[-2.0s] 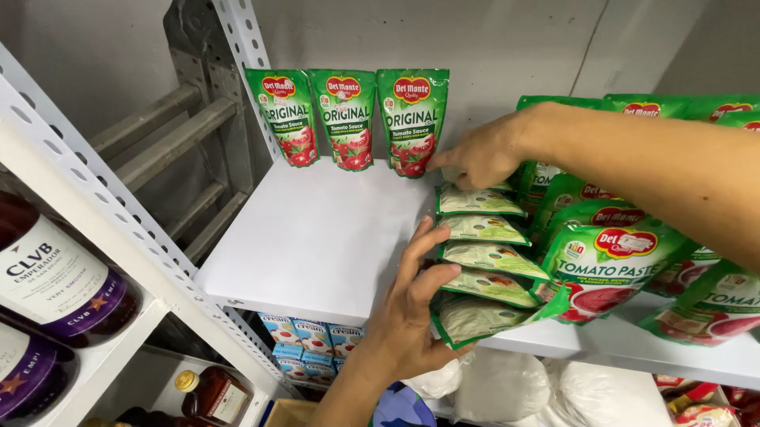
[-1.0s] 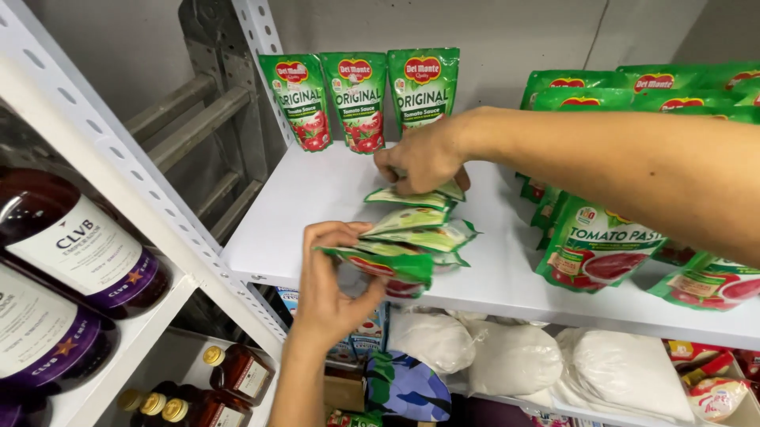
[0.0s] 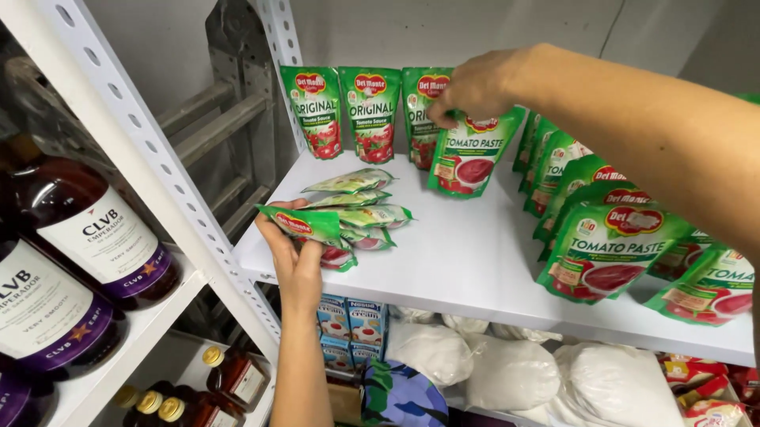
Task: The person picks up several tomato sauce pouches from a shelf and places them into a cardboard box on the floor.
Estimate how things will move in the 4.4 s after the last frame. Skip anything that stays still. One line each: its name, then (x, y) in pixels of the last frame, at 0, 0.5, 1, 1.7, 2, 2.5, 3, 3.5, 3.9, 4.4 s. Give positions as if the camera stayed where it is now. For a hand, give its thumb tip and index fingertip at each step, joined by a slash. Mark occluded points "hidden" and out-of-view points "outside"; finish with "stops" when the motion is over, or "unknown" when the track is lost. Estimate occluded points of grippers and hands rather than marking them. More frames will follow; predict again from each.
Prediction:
green tomato paste pouch: (471, 152) (494, 141) (490, 137) (491, 145) (491, 145) (491, 145) (491, 145) (491, 145) (491, 145) hidden
green tomato paste pouch: (349, 181) (349, 181) (349, 181) (349, 181) (348, 194) (344, 187) (347, 192) (399, 165) (461, 157) (487, 159)
green tomato paste pouch: (311, 232) (318, 232) (317, 232) (315, 235) (313, 236) (326, 235) stops
left hand: (316, 235)/(288, 206) (319, 239)/(294, 207) (319, 241)/(295, 207) (315, 243)/(291, 210) (315, 244)/(292, 213) (332, 246)/(300, 208) (343, 249)/(308, 209) stops
right hand: (474, 116)/(457, 126) (472, 130)/(486, 129) (475, 121)/(483, 124) (402, 124)/(396, 121) (323, 194)/(321, 176) (340, 197)/(333, 178) (353, 199)/(332, 185) (409, 135)/(398, 141) (477, 112)/(459, 126) (500, 115)/(489, 129)

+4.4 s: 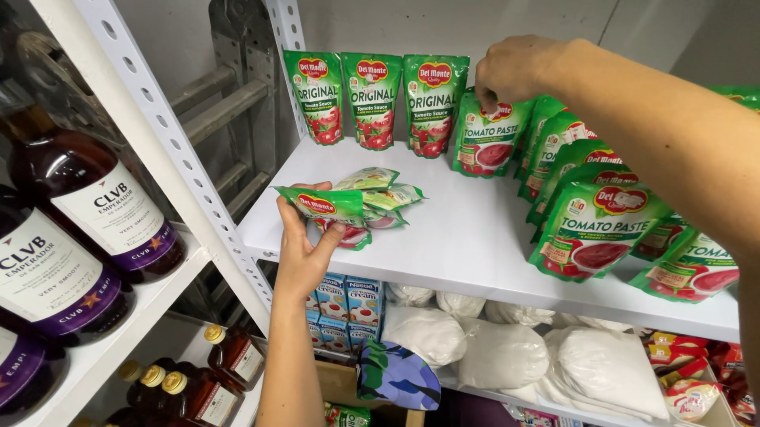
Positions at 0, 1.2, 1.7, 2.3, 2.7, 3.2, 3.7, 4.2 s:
green tomato paste pouch: (489, 136) (489, 140) (474, 128) stops
green tomato paste pouch: (366, 180) (366, 180) (366, 180) (349, 182) (363, 165) (429, 149) (475, 152) (493, 152)
right hand: (503, 95)/(492, 110) (503, 103)/(492, 119) (412, 92)/(389, 82) (358, 192)/(334, 169) (371, 159)/(332, 164) (446, 109)/(414, 121) (490, 113)/(464, 118) (508, 112)/(482, 116)

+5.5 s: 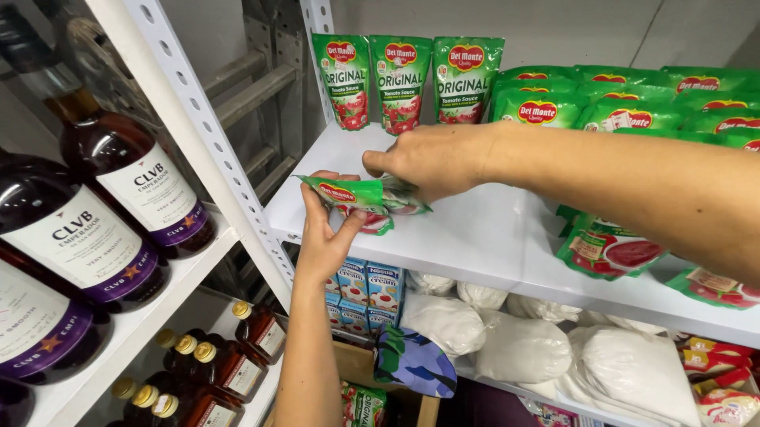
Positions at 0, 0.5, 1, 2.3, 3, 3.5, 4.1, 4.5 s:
green tomato paste pouch: (404, 185) (485, 163) (528, 159) (539, 142) stops
green tomato paste pouch: (406, 205) (406, 205) (406, 205) (401, 201) (433, 192) (504, 179) (532, 168) (537, 170)
green tomato paste pouch: (351, 202) (347, 198) (348, 199) (351, 199) (375, 196) (451, 207) (484, 211) (499, 216)
left hand: (365, 212)/(335, 176) (365, 210)/(335, 175) (364, 209)/(335, 176) (363, 210)/(333, 175) (383, 207)/(352, 174) (455, 219)/(422, 179) (489, 224)/(447, 184) (502, 231)/(455, 189)
right hand: (415, 197)/(378, 172) (512, 127)/(493, 115) (554, 124)/(533, 109) (400, 222)/(378, 174) (438, 187)/(367, 163) (522, 184)/(452, 143) (542, 172)/(494, 148) (542, 167)/(499, 151)

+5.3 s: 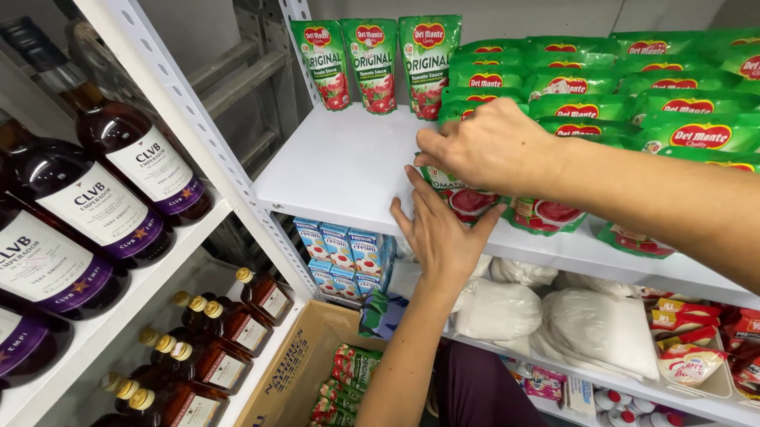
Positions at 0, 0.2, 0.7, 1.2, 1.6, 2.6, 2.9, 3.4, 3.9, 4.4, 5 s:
green tomato paste pouch: (461, 187) (466, 177) (424, 174) (341, 255) (349, 238) (470, 175) (469, 170) (474, 169) (477, 168) (483, 170) (483, 170)
left hand: (507, 210)/(405, 171) (500, 208)/(419, 173) (371, 244)/(376, 235) (293, 284)/(312, 270) (302, 276)/(330, 263) (481, 217)/(445, 199) (477, 216)/(443, 201) (478, 213)/(444, 201) (477, 212)/(444, 198) (425, 169)/(414, 154) (401, 103)/(441, 90)
right hand: (427, 164)/(444, 143) (427, 146)/(450, 129) (396, 112)/(428, 98) (343, 187)/(372, 186) (344, 165)/(374, 165) (436, 142)/(454, 123) (523, 131)/(544, 103) (580, 145)/(583, 120) (586, 152)/(583, 135) (577, 163)/(591, 132) (575, 152)/(587, 126)

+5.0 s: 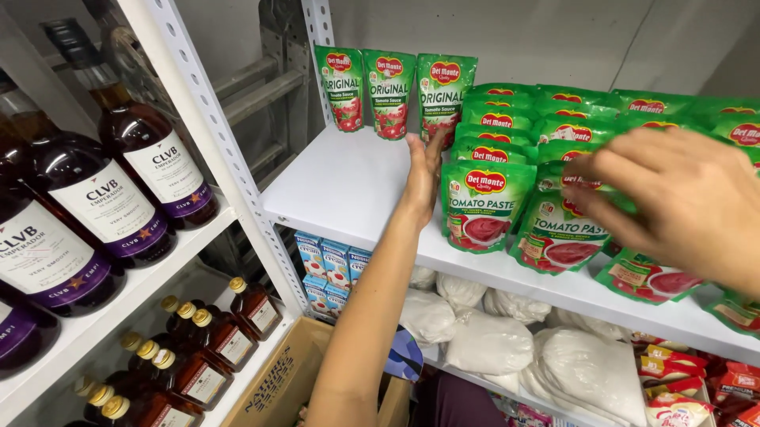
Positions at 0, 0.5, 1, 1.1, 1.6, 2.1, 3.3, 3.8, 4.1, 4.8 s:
green Original tomato sauce pouch: hidden hidden hidden hidden (319, 409) (327, 395) (319, 408) (286, 407) (304, 401) (290, 409)
blue and green patterned cloth: (404, 355) (404, 355) (336, 358) (351, 345) (306, 362) (303, 370) outside outside outside outside
left hand: (408, 136)/(446, 128) (312, 231)/(357, 186) (317, 355)/(320, 347) (313, 363)/(316, 356) (311, 391)/(302, 382) outside/(327, 424) (292, 415)/(281, 420) outside/(273, 392) outside/(296, 396) outside/(284, 387)
right hand: (571, 195)/(582, 172) (406, 303)/(397, 290) (345, 386)/(327, 346) (350, 381)/(325, 341) (308, 390)/(283, 380) (314, 378)/(295, 361) (338, 402)/(322, 398) (315, 423)/(317, 389) outside outside

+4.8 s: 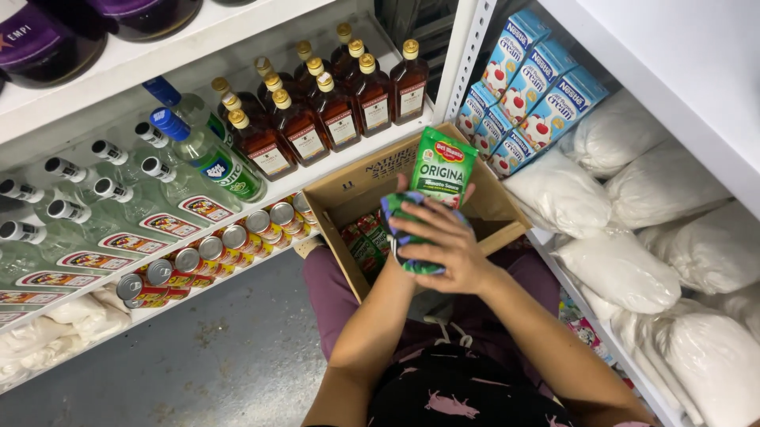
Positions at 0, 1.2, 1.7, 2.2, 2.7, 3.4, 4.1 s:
green Original tomato sauce pouch: (441, 184) (484, 190) (455, 211) (428, 200) (412, 195) (444, 180) (537, 160)
blue and green patterned cloth: (416, 231) (492, 229) (470, 136) (420, 254) (511, 216) (525, 200) (525, 200)
left hand: (396, 174)/(449, 162) (479, 178)/(493, 129) (429, 180)/(458, 171) (400, 175)/(437, 164) (385, 180)/(414, 163) (432, 161)/(432, 119) (532, 94)/(543, 93)
right hand: (409, 273)/(403, 251) (508, 222)/(514, 191) (459, 179)/(458, 155) (419, 294)/(423, 274) (492, 188)/(502, 177) (488, 175)/(467, 156) (612, 173)/(568, 118)

